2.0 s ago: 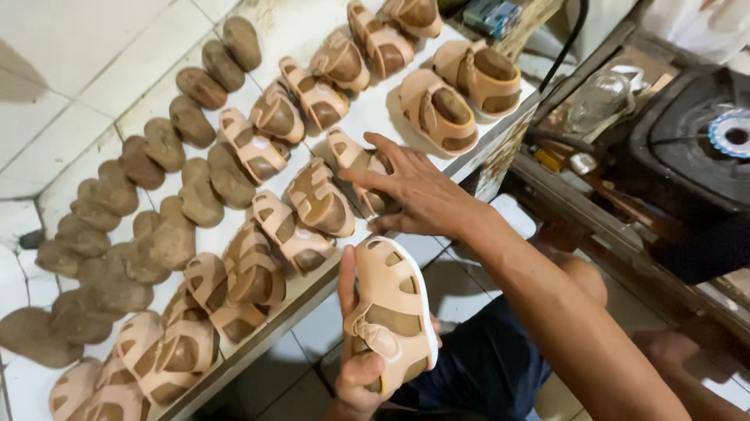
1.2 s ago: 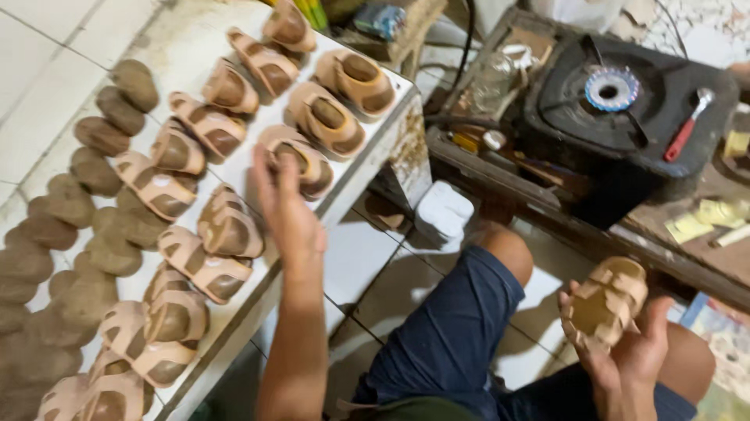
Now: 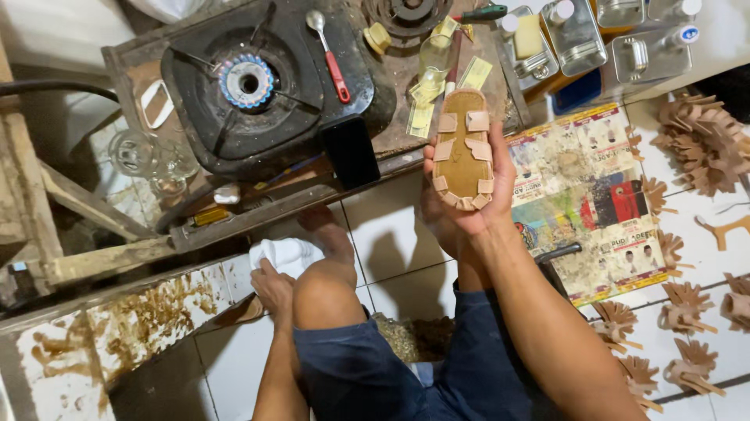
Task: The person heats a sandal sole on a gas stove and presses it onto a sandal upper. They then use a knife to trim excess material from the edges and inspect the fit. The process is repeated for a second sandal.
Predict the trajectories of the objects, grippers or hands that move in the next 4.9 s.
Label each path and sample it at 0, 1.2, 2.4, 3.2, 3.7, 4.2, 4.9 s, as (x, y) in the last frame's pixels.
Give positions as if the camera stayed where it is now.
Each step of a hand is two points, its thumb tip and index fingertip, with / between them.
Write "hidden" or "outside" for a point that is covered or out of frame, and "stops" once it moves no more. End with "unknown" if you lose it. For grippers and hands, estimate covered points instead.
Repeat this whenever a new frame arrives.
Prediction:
beige sandal upper on a last: (463, 150) (445, 150) (419, 147) (420, 147) (197, 12) (246, 38) (232, 47)
white rubber sandal sole: (287, 263) (280, 269) (161, 4) (189, 85) (372, 200) (362, 195) (351, 190)
left hand: (281, 264)/(267, 256) (278, 260)/(273, 264) (196, 23)/outside (188, 80)/(119, 43) (345, 179)/(355, 164) (338, 175)/(340, 158) (320, 171)/(328, 154)
right hand: (500, 125)/(452, 123) (482, 121)/(433, 122) (449, 116)/(408, 112) (440, 121)/(415, 115) (178, 15)/outside (240, 47)/(240, 18) (205, 53)/(238, 38)

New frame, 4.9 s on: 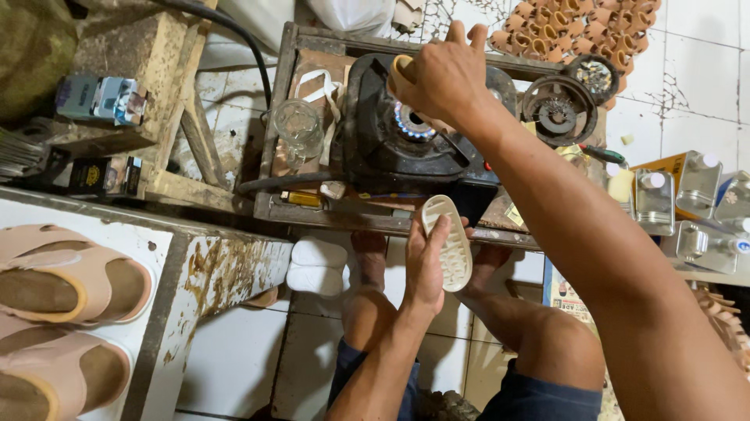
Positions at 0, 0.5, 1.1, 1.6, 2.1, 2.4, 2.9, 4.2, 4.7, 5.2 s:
beige sandal upper on a last: (412, 87) (508, 201) (517, 359) (485, 385) (476, 376) (471, 376) outside outside outside outside
white rubber sandal sole: (448, 243) (425, 229) (456, 333) (457, 356) (446, 343) (443, 342) (454, 392) outside outside outside
left hand: (443, 218)/(447, 205) (410, 206)/(414, 188) (421, 302)/(449, 259) (441, 368)/(456, 313) (430, 353)/(449, 307) (426, 351)/(447, 307) (432, 415)/(460, 364) outside/(454, 414) outside outside
right hand: (391, 81)/(419, 82) (541, 165)/(497, 160) (516, 375)/(529, 316) (457, 420)/(517, 359) (452, 407)/(504, 344) (446, 402)/(500, 344) outside/(516, 419) outside outside outside

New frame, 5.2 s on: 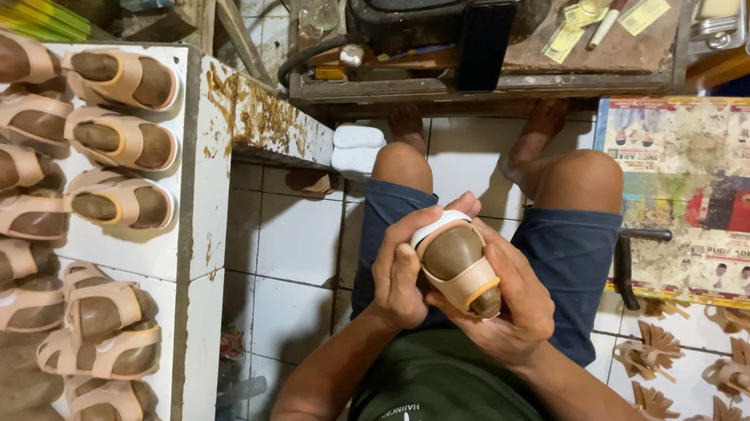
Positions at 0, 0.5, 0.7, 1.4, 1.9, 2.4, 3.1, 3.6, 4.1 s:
beige sandal upper on a last: (459, 267) (465, 268) (465, 269) (479, 260) (491, 260) (480, 314) (532, 323) (493, 350) (489, 351)
white rubber sandal sole: (434, 226) (439, 231) (437, 232) (439, 238) (446, 247) (472, 270) (513, 284) (491, 301) (486, 305)
left hand: (403, 248)/(437, 212) (409, 252)/(441, 215) (408, 257)/(439, 218) (412, 273)/(433, 200) (447, 301)/(454, 220) (437, 252)/(473, 254) (467, 342)/(500, 275) (460, 306)/(490, 301) (452, 311)/(478, 308)
right hand: (427, 296)/(489, 239) (434, 295)/(491, 239) (433, 297)/(489, 239) (455, 293)/(502, 232) (479, 287)/(503, 228) (489, 329)/(486, 297) (586, 331)/(601, 276) (504, 349)/(520, 303) (496, 349)/(515, 308)

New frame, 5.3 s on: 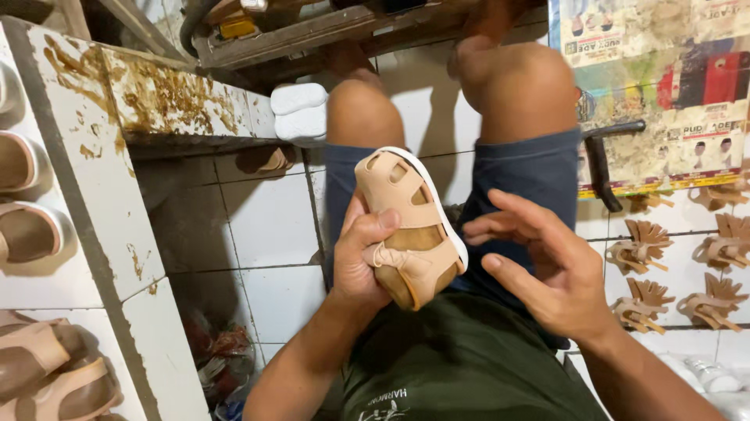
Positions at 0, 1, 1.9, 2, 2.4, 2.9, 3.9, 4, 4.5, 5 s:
beige sandal upper on a last: (408, 229) (423, 93) (451, 121) (456, 170) (427, 209) (443, 230) (504, 230) (494, 212) (434, 201) (442, 207)
white rubber sandal sole: (436, 205) (427, 123) (453, 137) (488, 214) (461, 188) (466, 201) (481, 192) (477, 172) (464, 191) (470, 195)
dark metal cobbler's hammer: (598, 150) (598, 150) (598, 150) (598, 150) (598, 150) (598, 150) (598, 150) (598, 150) (598, 156) (562, 169)
left hand: (388, 216)/(394, 169) (440, 143)/(398, 54) (473, 152)/(459, 98) (493, 222)/(487, 160) (406, 195)/(426, 139) (459, 261)/(452, 179) (467, 198)/(483, 180) (482, 205)/(481, 165) (410, 168)/(430, 139) (436, 190)/(447, 155)
right hand: (489, 264)/(494, 199) (444, 202)/(465, 148) (499, 154)/(476, 166) (493, 191)/(468, 185) (480, 230)/(483, 165) (490, 222)/(476, 185) (533, 260)/(520, 169) (520, 237)/(515, 168) (577, 149)/(590, 117) (513, 175)/(490, 170)

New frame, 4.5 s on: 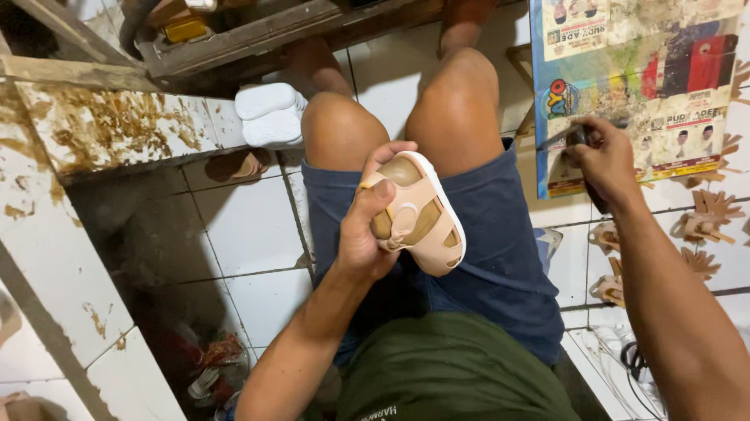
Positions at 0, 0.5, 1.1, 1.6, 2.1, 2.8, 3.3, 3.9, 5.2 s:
beige sandal upper on a last: (415, 215) (423, 223) (424, 219) (422, 209) (424, 198) (445, 240) (443, 244) (433, 242) (432, 222)
white rubber sandal sole: (445, 203) (452, 209) (452, 207) (450, 195) (451, 176) (454, 223) (454, 218) (466, 229) (463, 208)
dark metal cobbler's hammer: (580, 143) (541, 169) (561, 217) (562, 241) (564, 257) (568, 186) (557, 169) (560, 211) (560, 271)
left hand: (387, 184)/(407, 146) (415, 208)/(425, 164) (405, 198)/(420, 161) (398, 179)/(412, 149) (364, 165)/(390, 147) (465, 275)/(447, 223) (463, 275)/(452, 226) (437, 210)/(446, 199) (434, 186)/(446, 178)
right hand: (559, 137)/(571, 102) (496, 187)/(472, 178) (499, 241)/(476, 219) (505, 249)/(487, 229) (525, 246)/(500, 220) (538, 205)/(495, 204) (519, 217)/(483, 210) (513, 238)/(491, 216) (503, 268)/(490, 246)

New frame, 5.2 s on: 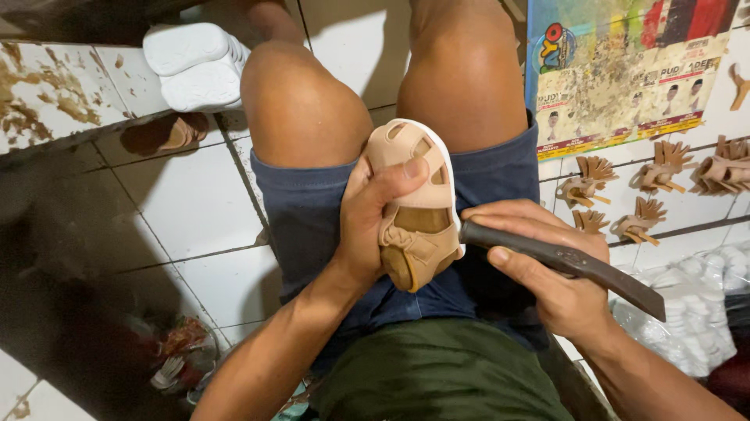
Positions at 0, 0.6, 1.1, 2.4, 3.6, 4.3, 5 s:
beige sandal upper on a last: (412, 206) (415, 206) (415, 207) (424, 215) (440, 224) (354, 149) (368, 117)
white rubber sandal sole: (450, 187) (454, 183) (453, 182) (437, 157) (424, 146) (426, 83) (455, 52)
dark metal cobbler's hammer: (562, 260) (568, 230) (570, 228) (596, 175) (669, 70) (636, 282) (642, 237)
left hand: (415, 162)/(426, 148) (429, 179)/(419, 149) (423, 172)/(420, 149) (458, 212)/(432, 181) (390, 232)/(331, 122) (403, 134)/(169, 18) (375, 80)/outside
right hand: (493, 253)/(478, 226) (491, 236)/(470, 209) (500, 242)/(478, 215) (518, 197)/(491, 169) (609, 106)/(539, 99) (578, 246)/(544, 167) (601, 232)/(536, 152)

